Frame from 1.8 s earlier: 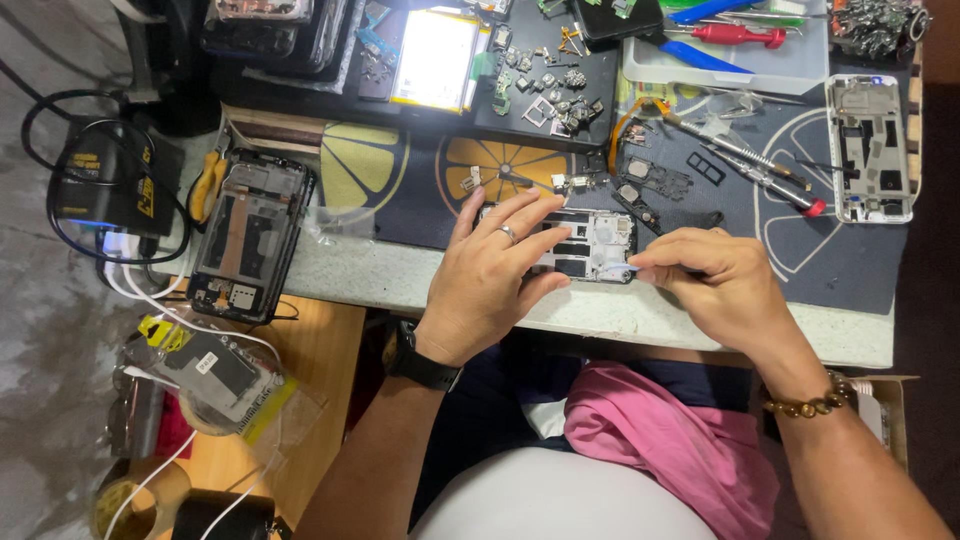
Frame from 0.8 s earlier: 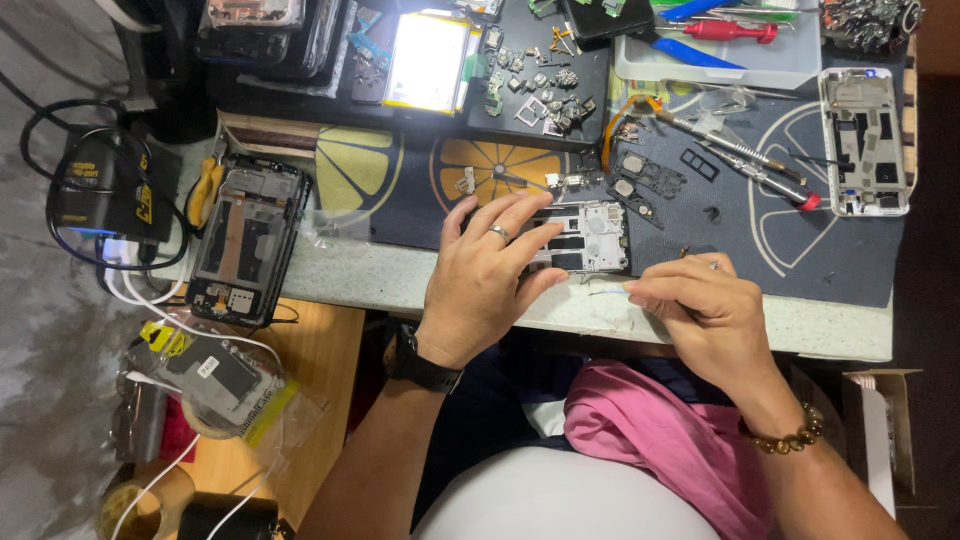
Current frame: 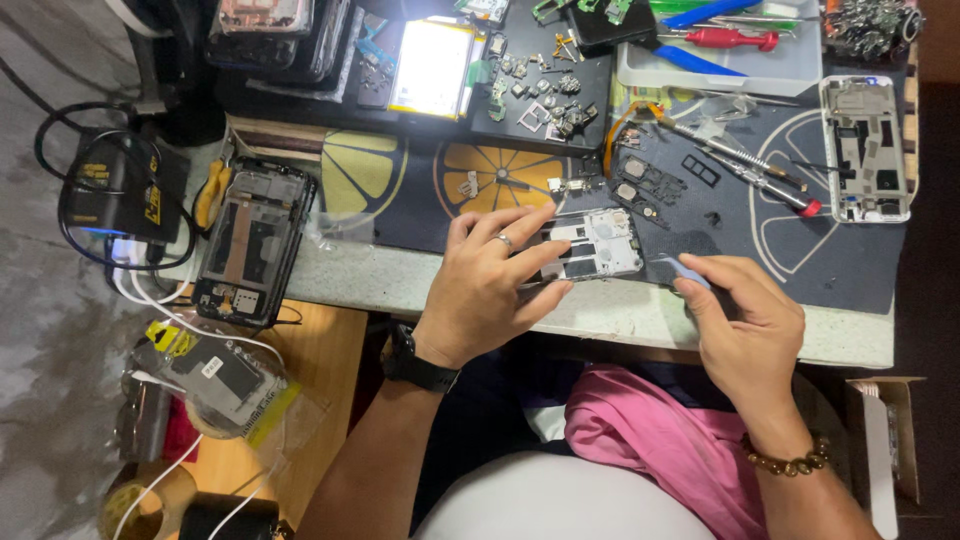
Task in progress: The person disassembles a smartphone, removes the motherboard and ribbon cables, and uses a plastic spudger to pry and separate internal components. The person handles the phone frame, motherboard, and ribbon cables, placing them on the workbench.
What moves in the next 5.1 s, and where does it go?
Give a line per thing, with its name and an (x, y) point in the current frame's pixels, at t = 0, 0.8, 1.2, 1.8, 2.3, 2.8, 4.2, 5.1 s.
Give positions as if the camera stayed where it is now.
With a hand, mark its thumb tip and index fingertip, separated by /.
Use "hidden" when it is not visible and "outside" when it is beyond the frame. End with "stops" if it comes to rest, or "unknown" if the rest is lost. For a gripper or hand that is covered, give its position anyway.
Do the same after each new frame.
smartphone frame with black screen: (567, 246) (578, 229) (580, 228) (580, 228) (579, 231) (578, 232) (564, 231) (564, 235)
light blue curved tweezers: (696, 279) (676, 273) (674, 273) (673, 268) (680, 268) (676, 271) (664, 248) (667, 262)
left hand: (563, 287)/(562, 247) (567, 251)/(566, 235) (570, 252)/(567, 234) (573, 255)/(568, 237) (575, 262)/(567, 237) (561, 254)/(568, 230) (557, 250)/(565, 229) (550, 254)/(563, 230)
right hand: (681, 281)/(685, 258) (667, 279)/(671, 251) (657, 275)/(662, 250) (658, 270)/(657, 245) (652, 265)/(653, 241) (650, 266)/(652, 244) (621, 234)/(630, 231) (623, 240)/(627, 237)

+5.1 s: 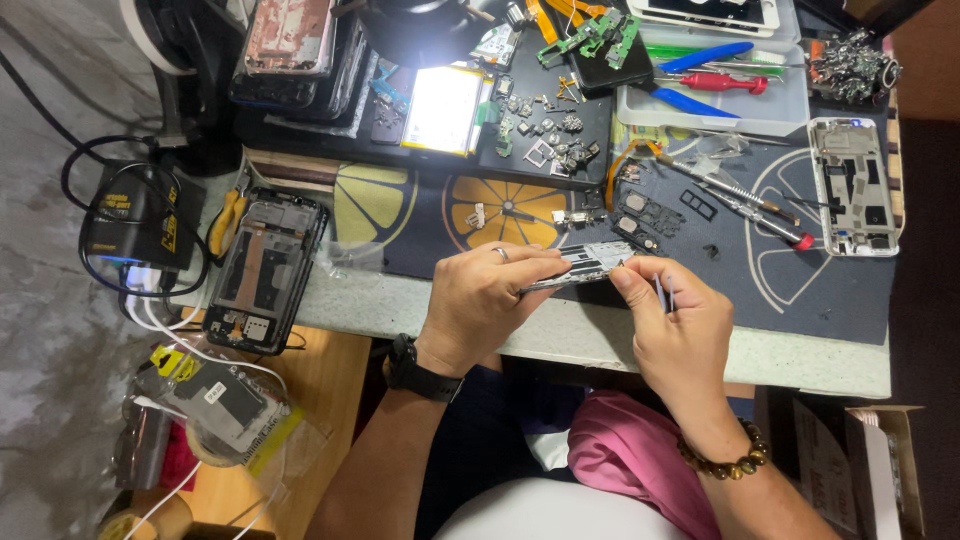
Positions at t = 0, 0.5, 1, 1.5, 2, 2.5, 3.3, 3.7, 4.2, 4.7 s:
smartphone frame with black screen: (564, 267) (563, 267) (565, 267) (568, 273) (572, 278) (568, 277) (566, 290) (552, 293) stops
light blue curved tweezers: (662, 293) (673, 293) (697, 287) (713, 280) (658, 192) (594, 48) (714, 262) (693, 292) stops
tiny phone component: hidden hidden hidden hidden (598, 183) (560, 81) hidden hidden hidden hidden
left hand: (552, 284)/(564, 262) (551, 284)/(563, 262) (553, 286)/(564, 264) (554, 297)/(562, 270) (562, 316)/(559, 277) (557, 316)/(556, 279) (552, 324)/(561, 266) (428, 254)/(433, 228) (510, 341)/(485, 255) (511, 342)/(492, 260)
right hand: (619, 272)/(623, 269) (619, 274)/(619, 273) (633, 271)/(631, 270) (647, 267)/(645, 267) (611, 197)/(609, 198) (561, 83)/(584, 88) (689, 266)/(697, 261) (677, 288)/(691, 281) stops

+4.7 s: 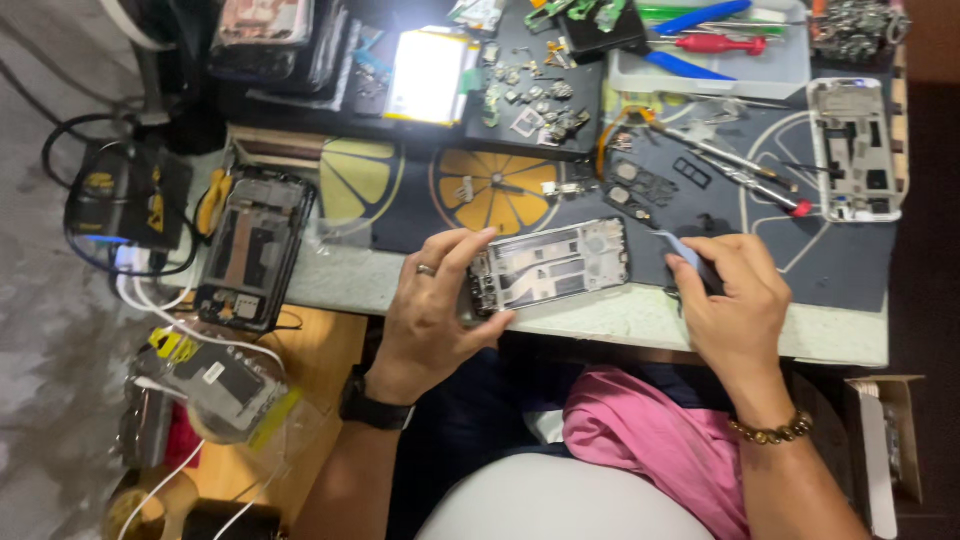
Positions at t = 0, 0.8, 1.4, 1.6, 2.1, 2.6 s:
smartphone frame with black screen: (549, 266) (573, 243) (596, 238) (601, 234) (607, 242) (539, 244)
left hand: (507, 314)/(485, 231) (563, 249)/(520, 188) (502, 226)/(515, 204) (502, 226)/(517, 209) (507, 231)/(527, 231) (497, 231)/(533, 181)
right hand: (677, 257)/(690, 243) (617, 275)/(620, 245) (676, 229)/(664, 216) (670, 240)/(670, 212) (669, 240)/(674, 211) (587, 293)/(591, 280)

